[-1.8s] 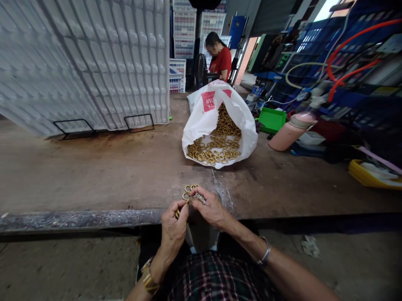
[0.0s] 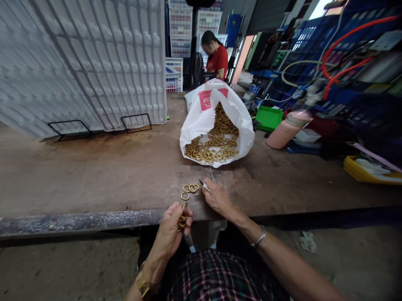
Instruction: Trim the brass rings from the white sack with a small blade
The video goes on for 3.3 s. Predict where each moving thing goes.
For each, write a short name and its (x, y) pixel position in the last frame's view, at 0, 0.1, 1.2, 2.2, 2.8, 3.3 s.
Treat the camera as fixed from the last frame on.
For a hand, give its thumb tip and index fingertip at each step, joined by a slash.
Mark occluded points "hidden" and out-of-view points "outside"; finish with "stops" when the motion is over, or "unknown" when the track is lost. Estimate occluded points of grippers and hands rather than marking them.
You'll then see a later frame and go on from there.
small blade with taped handle: (204, 185) (202, 184) (195, 188) hidden (201, 194) (195, 204)
small bunch of brass rings: (182, 223) (180, 223) (182, 213) (178, 210) hidden hidden
brass ring: (196, 187) (196, 187) hidden (191, 200) (192, 204) (190, 205)
left hand: (185, 204)/(186, 213) (184, 202)/(184, 211) (186, 195)/(187, 200) (190, 203)/(191, 203) (194, 202)/(194, 208) (191, 201)/(191, 209)

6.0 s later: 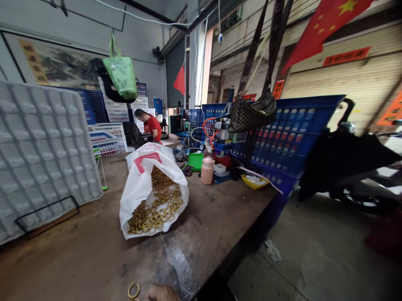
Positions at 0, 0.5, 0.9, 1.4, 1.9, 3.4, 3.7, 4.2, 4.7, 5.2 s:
small blade with taped handle: hidden hidden (151, 293) outside (165, 293) (157, 293) (140, 278) (141, 269) (141, 290) (143, 292)
brass ring: (134, 290) (134, 290) (134, 290) (134, 290) (134, 290) (134, 290) (134, 290) (140, 278) outside outside

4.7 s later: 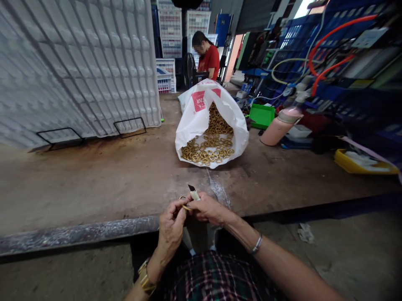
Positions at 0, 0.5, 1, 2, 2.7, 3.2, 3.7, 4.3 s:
small blade with taped handle: (193, 193) (194, 195) (196, 198) (188, 197) (193, 191) (192, 194) (193, 194) (186, 207)
brass ring: (187, 207) (184, 205) (185, 207) (171, 212) hidden hidden hidden hidden
brass ring: (183, 199) (183, 199) (183, 199) (183, 199) (186, 202) (183, 206) (183, 206) (180, 210)
left hand: (186, 208)/(188, 203) (187, 207)/(189, 210) (184, 207)/(186, 214) (171, 208)/(175, 216) (176, 206)/(174, 202) (182, 209)/(185, 210) (181, 208)/(184, 213) (181, 206)/(181, 215)
right hand: (188, 208)/(187, 205) (186, 199)/(190, 206) (190, 198)/(189, 204) (188, 200)/(187, 197) (187, 199)/(188, 202) (184, 200)/(188, 210) (185, 198)/(187, 208) (192, 211)/(186, 210)

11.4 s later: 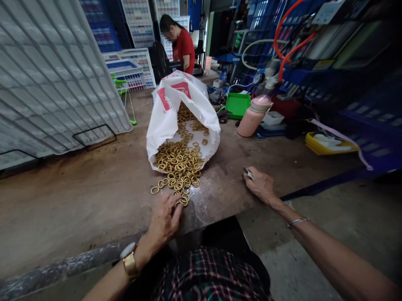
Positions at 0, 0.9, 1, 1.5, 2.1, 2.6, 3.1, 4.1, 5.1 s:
small blade with taped handle: (249, 174) (213, 201) (195, 206) (178, 209) (174, 210) (175, 214) (174, 213) (171, 224) (177, 210)
brass ring: hidden (166, 204) (165, 208) (166, 216) (163, 223) (166, 226) (164, 227) (161, 230) hidden
left hand: (179, 204)/(182, 197) (170, 202)/(169, 202) (167, 206)/(166, 206) (167, 219)/(168, 214) (165, 225)/(165, 227) (165, 230)/(168, 231) (163, 229)/(169, 235) (162, 231)/(163, 238) (150, 231)/(152, 234)
right hand: (246, 174)/(246, 172) (204, 198)/(203, 199) (184, 205)/(184, 205) (167, 211)/(171, 219) (166, 216)/(165, 219) (166, 216)/(169, 224) (166, 216)/(167, 223) (176, 229)/(170, 224) (179, 213)/(179, 207)

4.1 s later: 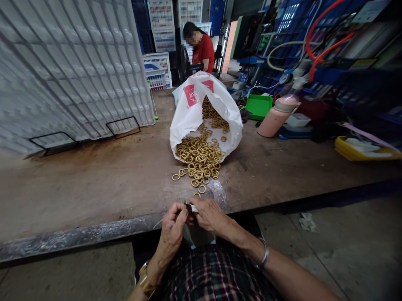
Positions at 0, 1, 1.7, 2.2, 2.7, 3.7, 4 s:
small blade with taped handle: (192, 208) (197, 197) (192, 203) (197, 196) (198, 193) (194, 196) (194, 196)
brass ring: (197, 196) hidden (186, 204) (187, 202) (189, 203) (185, 206) (185, 207)
left hand: (188, 207)/(188, 215) (177, 206)/(177, 212) (186, 202)/(187, 206) (187, 202)/(189, 205) (182, 202)/(184, 200) (182, 207)/(184, 210) (184, 205)/(186, 216)
right hand: (197, 212)/(190, 208) (199, 199)/(199, 195) (192, 205)/(188, 202) (189, 197)/(193, 210) (188, 195)/(193, 205) (186, 199)/(191, 212) (187, 198)/(190, 210)

